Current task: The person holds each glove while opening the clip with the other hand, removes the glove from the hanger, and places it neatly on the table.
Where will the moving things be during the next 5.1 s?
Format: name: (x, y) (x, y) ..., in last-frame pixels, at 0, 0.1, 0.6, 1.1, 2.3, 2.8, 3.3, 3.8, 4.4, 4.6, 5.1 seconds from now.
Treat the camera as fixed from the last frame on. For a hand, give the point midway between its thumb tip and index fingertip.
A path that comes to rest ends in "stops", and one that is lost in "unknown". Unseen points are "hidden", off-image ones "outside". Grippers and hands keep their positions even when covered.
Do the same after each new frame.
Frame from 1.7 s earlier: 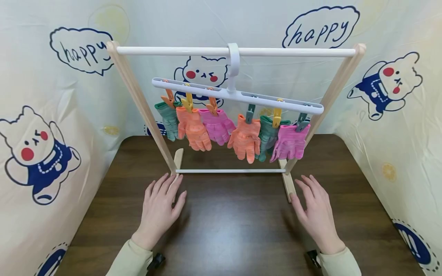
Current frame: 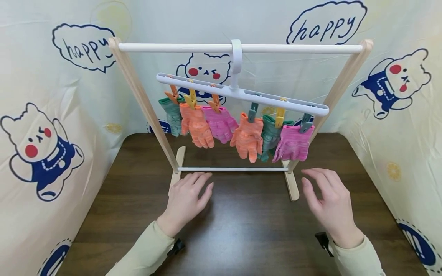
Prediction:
pink glove: (294, 143) (294, 143) (294, 143) (294, 143) (294, 143) (294, 143) (294, 143) (294, 144) (295, 151) stops
left hand: (205, 180) (208, 179) (224, 175) (242, 169) (265, 151) (270, 147) (274, 144) stops
right hand: (299, 177) (300, 175) (304, 166) (312, 149) (306, 124) (302, 124) (302, 124) (301, 127) (299, 130) (298, 128) (295, 129)

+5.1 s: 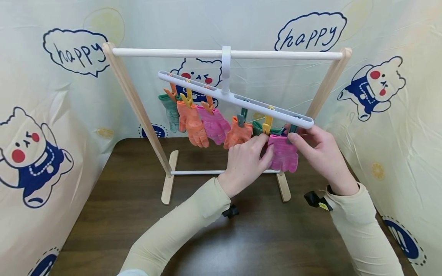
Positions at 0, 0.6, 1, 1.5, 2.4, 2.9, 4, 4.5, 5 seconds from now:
pink glove: (283, 153) (284, 159) (283, 160) (281, 161) (279, 161) (269, 163) (240, 175) (228, 176) (211, 176)
left hand: (265, 146) (265, 148) (265, 151) (262, 155) (258, 158) (251, 161) (226, 171) (212, 172) (195, 172)
right hand: (283, 130) (283, 133) (283, 132) (283, 131) (284, 129) (287, 128) (290, 133) (289, 144) (287, 153)

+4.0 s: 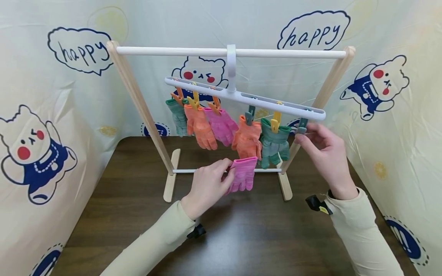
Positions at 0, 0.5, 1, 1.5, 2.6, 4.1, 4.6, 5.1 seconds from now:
pink glove: (242, 174) (230, 174) (213, 174) (192, 174) (152, 172) (144, 180) (141, 182) (139, 183)
left hand: (228, 170) (214, 171) (197, 170) (174, 170) (131, 167) (136, 188) (143, 194) (141, 197)
right hand: (293, 132) (292, 143) (289, 152) (291, 156) (288, 156) (286, 159) stops

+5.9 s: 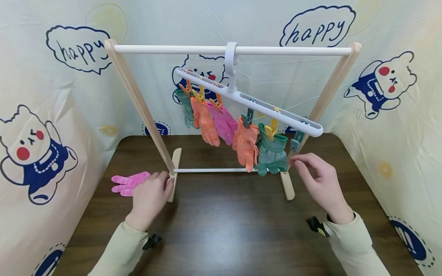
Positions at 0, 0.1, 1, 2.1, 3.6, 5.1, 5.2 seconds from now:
green glove: (272, 151) (272, 151) (272, 151) (272, 151) (261, 150) (265, 157) (263, 158)
left hand: (164, 181) (169, 179) (205, 165) (234, 156) (252, 139) (254, 145) (253, 146)
right hand: (287, 163) (285, 167) (267, 172) (264, 145) (262, 120) (268, 117) (268, 117)

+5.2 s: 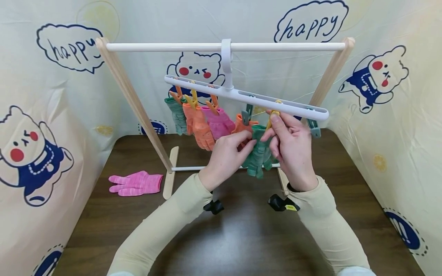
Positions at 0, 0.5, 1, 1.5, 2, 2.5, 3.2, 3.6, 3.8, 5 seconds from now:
green glove: (258, 153) (254, 156) (245, 165) (234, 171) (221, 172) (206, 171) (215, 176) (215, 190) (209, 192) (205, 181)
left hand: (249, 142) (245, 148) (234, 161) (223, 167) (210, 167) (199, 164) (207, 176) (215, 196) (218, 204) (213, 195)
right hand: (263, 113) (262, 112) (263, 114) (261, 121) (253, 140) (259, 151) (264, 152) stops

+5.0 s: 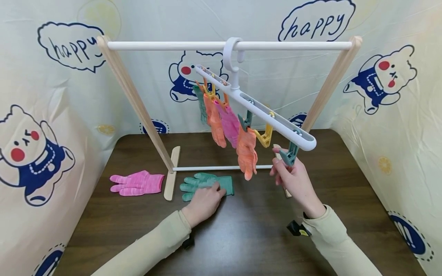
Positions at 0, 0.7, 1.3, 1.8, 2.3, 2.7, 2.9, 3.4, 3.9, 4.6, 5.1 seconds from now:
green glove: (207, 184) (215, 189) stops
orange glove: (247, 152) (247, 152) (247, 152) (247, 152) (247, 152) (257, 160) (259, 160) (259, 161) (258, 158) (256, 157) (252, 156)
left hand: (214, 196) (214, 188) (221, 159) (231, 144) (232, 133) (237, 136) (237, 139) (238, 143) (240, 142) (239, 145) (233, 146)
right hand: (267, 154) (265, 152) (255, 144) (241, 129) (238, 125) (238, 124) (235, 123) (241, 121) (245, 117) (251, 113) (251, 114)

